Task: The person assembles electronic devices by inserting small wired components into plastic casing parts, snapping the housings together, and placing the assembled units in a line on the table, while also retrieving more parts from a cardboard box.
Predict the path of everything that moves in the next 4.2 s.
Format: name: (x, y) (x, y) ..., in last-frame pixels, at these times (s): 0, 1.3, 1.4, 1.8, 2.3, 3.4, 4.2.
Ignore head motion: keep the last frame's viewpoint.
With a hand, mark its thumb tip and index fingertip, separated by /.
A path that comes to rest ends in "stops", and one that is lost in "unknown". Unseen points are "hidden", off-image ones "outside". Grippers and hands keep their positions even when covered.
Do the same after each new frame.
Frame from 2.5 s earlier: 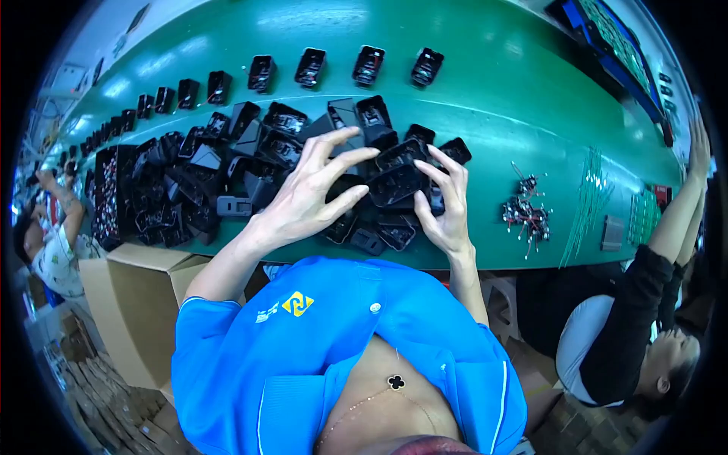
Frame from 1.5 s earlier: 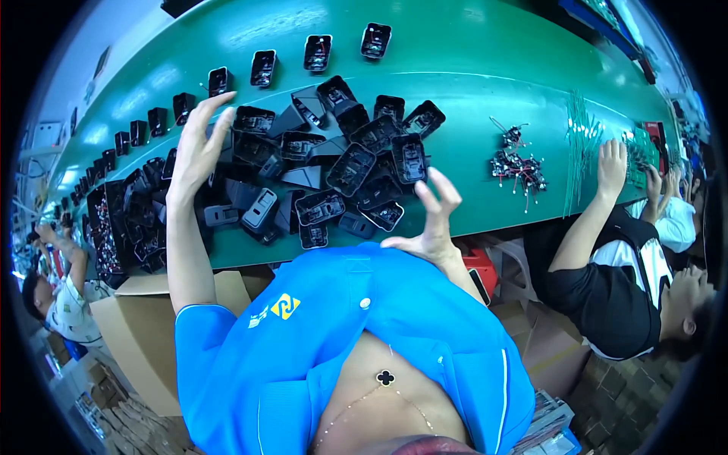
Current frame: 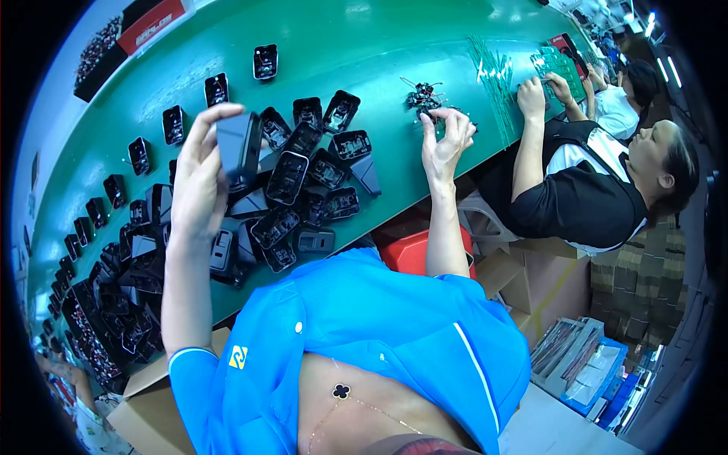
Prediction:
black plastic casing: (238, 148) (236, 162) (240, 161) (226, 158) (230, 155) (250, 129) (300, 55)
small wired component: hidden (410, 64) (372, 71) (259, 167) (244, 166) hidden hidden
left hand: (234, 135)/(235, 107) (226, 160)/(248, 132) (223, 156)/(248, 128) (215, 157)/(236, 124) (209, 152)/(217, 112) (256, 160)/(252, 126) (233, 133)/(245, 114)
right hand: (426, 119)/(435, 113) (406, 77)/(412, 66) (376, 85)/(379, 69) (272, 180)/(269, 170) (259, 169)/(254, 166) (266, 168)/(267, 148) (309, 72)/(309, 59)

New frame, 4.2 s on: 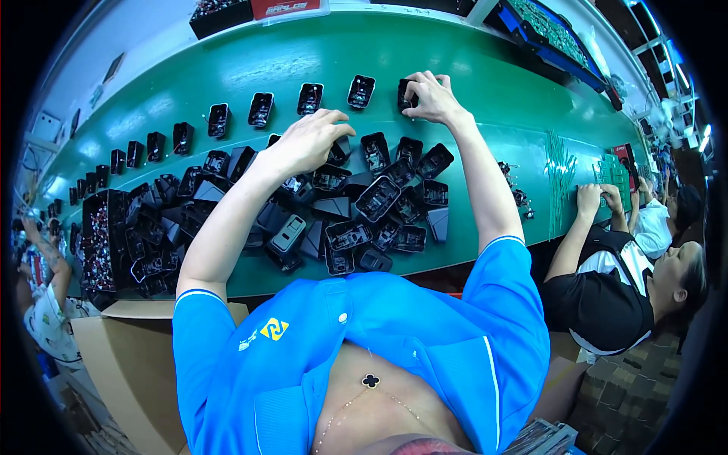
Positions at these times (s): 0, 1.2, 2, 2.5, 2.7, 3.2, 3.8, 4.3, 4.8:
black plastic casing: (339, 149) (322, 144) (354, 148) (361, 148) (366, 147) (377, 146) (378, 141) (376, 141) (390, 145)
small wired component: hidden (487, 161) (498, 140) (386, 162) (380, 153) (378, 157) (389, 148) (379, 151) hidden
left hand: (331, 137)/(347, 126) (314, 151)/(325, 130) (343, 149)/(366, 129) (342, 138)/(364, 119) (343, 138)/(361, 111) (357, 144)/(366, 115) (356, 142)/(368, 120) (350, 139)/(367, 122) (382, 151)/(367, 116)
right hand: (408, 113)/(412, 102) (484, 164)/(485, 160) (496, 146)/(499, 136) (386, 177)/(384, 164) (381, 172)/(385, 161) (376, 164)/(385, 160) (383, 152)/(392, 154) (374, 159)/(382, 159) (384, 167)/(389, 159)

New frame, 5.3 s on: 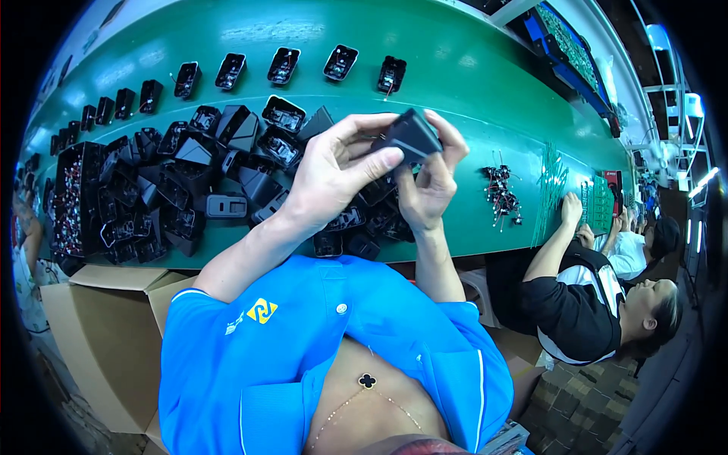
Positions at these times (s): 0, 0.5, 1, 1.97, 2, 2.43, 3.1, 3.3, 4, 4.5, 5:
black plastic casing: (411, 138) (433, 81) (429, 83) (417, 78) stops
black plastic casing: hidden hidden hidden hidden hidden hidden (386, 130) (367, 123) (374, 133) (401, 145) (394, 125)
small wired component: hidden hidden hidden hidden hidden (510, 157) (434, 153) (364, 182) (370, 146) hidden hidden
left hand: (401, 168)/(401, 124) (385, 212)/(397, 173) (373, 251)/(381, 242) (376, 187)/(386, 166) (377, 168)/(383, 144) (372, 150)/(380, 137) (361, 121)/(388, 116) (349, 122)/(385, 126) (349, 117)/(367, 87) (393, 172)/(389, 116) (373, 152)/(377, 123)
right hand: (384, 159)/(404, 143) (420, 98)/(430, 87) (419, 99)/(428, 89) (489, 162)/(493, 155) (491, 161)/(495, 153) (510, 166)/(511, 157) (442, 161)/(442, 147) (359, 202)/(363, 190) (367, 160)/(367, 153) (389, 163)/(393, 162) (371, 160)/(383, 148)

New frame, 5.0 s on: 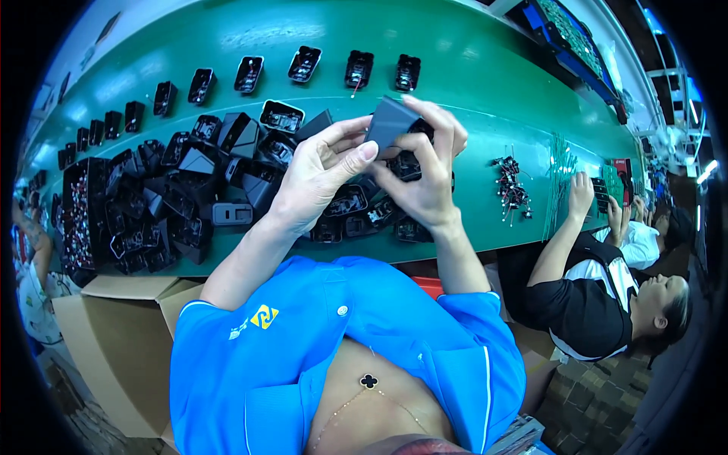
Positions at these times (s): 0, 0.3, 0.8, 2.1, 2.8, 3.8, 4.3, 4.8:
black plastic casing: (390, 125) (463, 78) (458, 80) (441, 75) stops
black plastic casing: hidden hidden hidden (364, 132) (316, 118) (401, 150) (415, 132) (477, 83)
left hand: (373, 153)/(376, 123) (350, 131)/(348, 100) (374, 124)/(368, 110) (342, 131)/(375, 123) (296, 111)/(317, 90) (394, 178)/(389, 125) (395, 155)/(396, 132) (375, 151)/(385, 127)
right hand: (372, 161)/(384, 148) (454, 97)/(459, 86) (449, 92)/(452, 75) (487, 161)/(490, 160) (485, 173)/(487, 172) (394, 167)/(399, 162) (382, 173)/(398, 164) (467, 100)/(471, 91)

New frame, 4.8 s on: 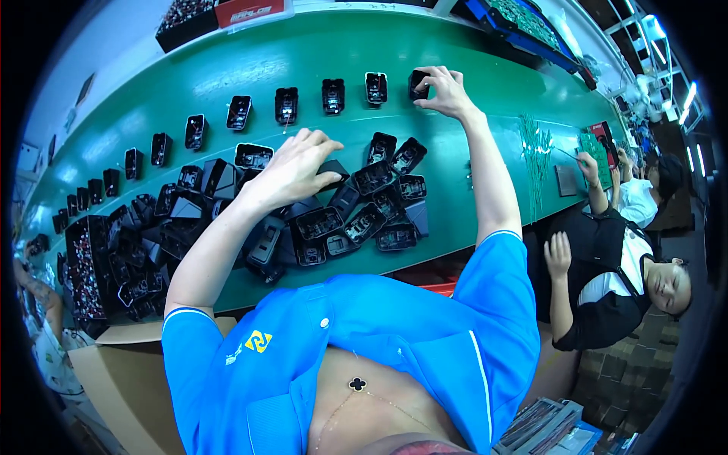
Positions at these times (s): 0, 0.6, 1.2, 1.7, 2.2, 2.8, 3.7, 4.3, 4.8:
black plastic casing: (332, 173) (333, 146) (328, 177) (332, 180) (343, 181) (360, 160) (412, 167) (428, 159) (454, 90)
small wired component: hidden hidden (487, 152) (493, 148) (504, 146) (495, 129) (421, 200) hidden hidden
left hand: (331, 174)/(337, 149) (327, 148)/(343, 140) (324, 169)/(336, 151) (326, 172)/(338, 158) (334, 173)/(347, 160) (346, 148)/(363, 131) (400, 193)/(395, 148) (414, 188)/(412, 153) (360, 138)/(347, 110)
right hand: (418, 104)/(421, 94) (487, 134)/(493, 131) (485, 152)/(489, 154) (494, 151)/(492, 142) (500, 147)/(503, 142) (490, 141)/(494, 135) (399, 185)/(403, 183) (399, 184)/(416, 160) (440, 108)/(449, 99)

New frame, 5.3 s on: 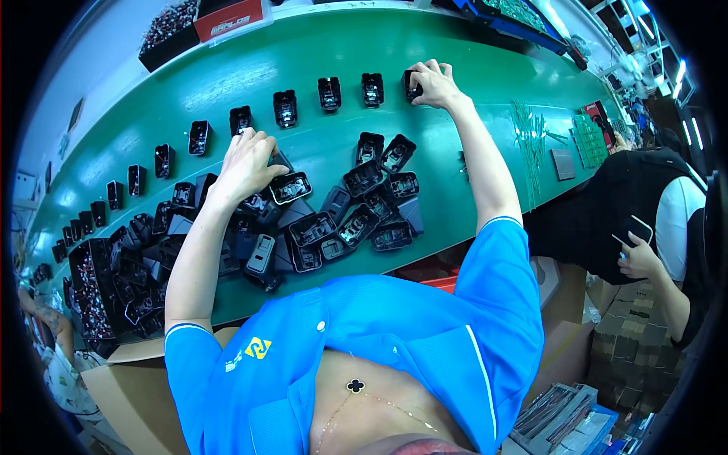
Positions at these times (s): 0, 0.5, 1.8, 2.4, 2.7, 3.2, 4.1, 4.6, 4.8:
black plastic casing: (276, 162) (302, 140) (315, 172) (335, 149) (319, 146) (346, 139) (386, 154) (428, 82) (450, 80)
small wired component: hidden hidden (486, 143) (342, 221) (322, 195) (367, 158) (411, 177) hidden hidden
left hand: (281, 170)/(270, 157) (314, 154)/(302, 129) (292, 157)/(320, 148) (324, 152)/(329, 137) (309, 147)/(309, 128) (322, 136)/(330, 109) (381, 182)/(374, 138) (352, 157)/(342, 123) (324, 173)/(320, 145)
right hand: (418, 104)/(416, 88) (465, 131)/(473, 122) (485, 136)/(490, 128) (341, 195)/(341, 189) (328, 206)/(322, 193) (366, 175)/(372, 169) (375, 171)/(384, 167) (417, 102)/(426, 93) (444, 93)/(447, 85)

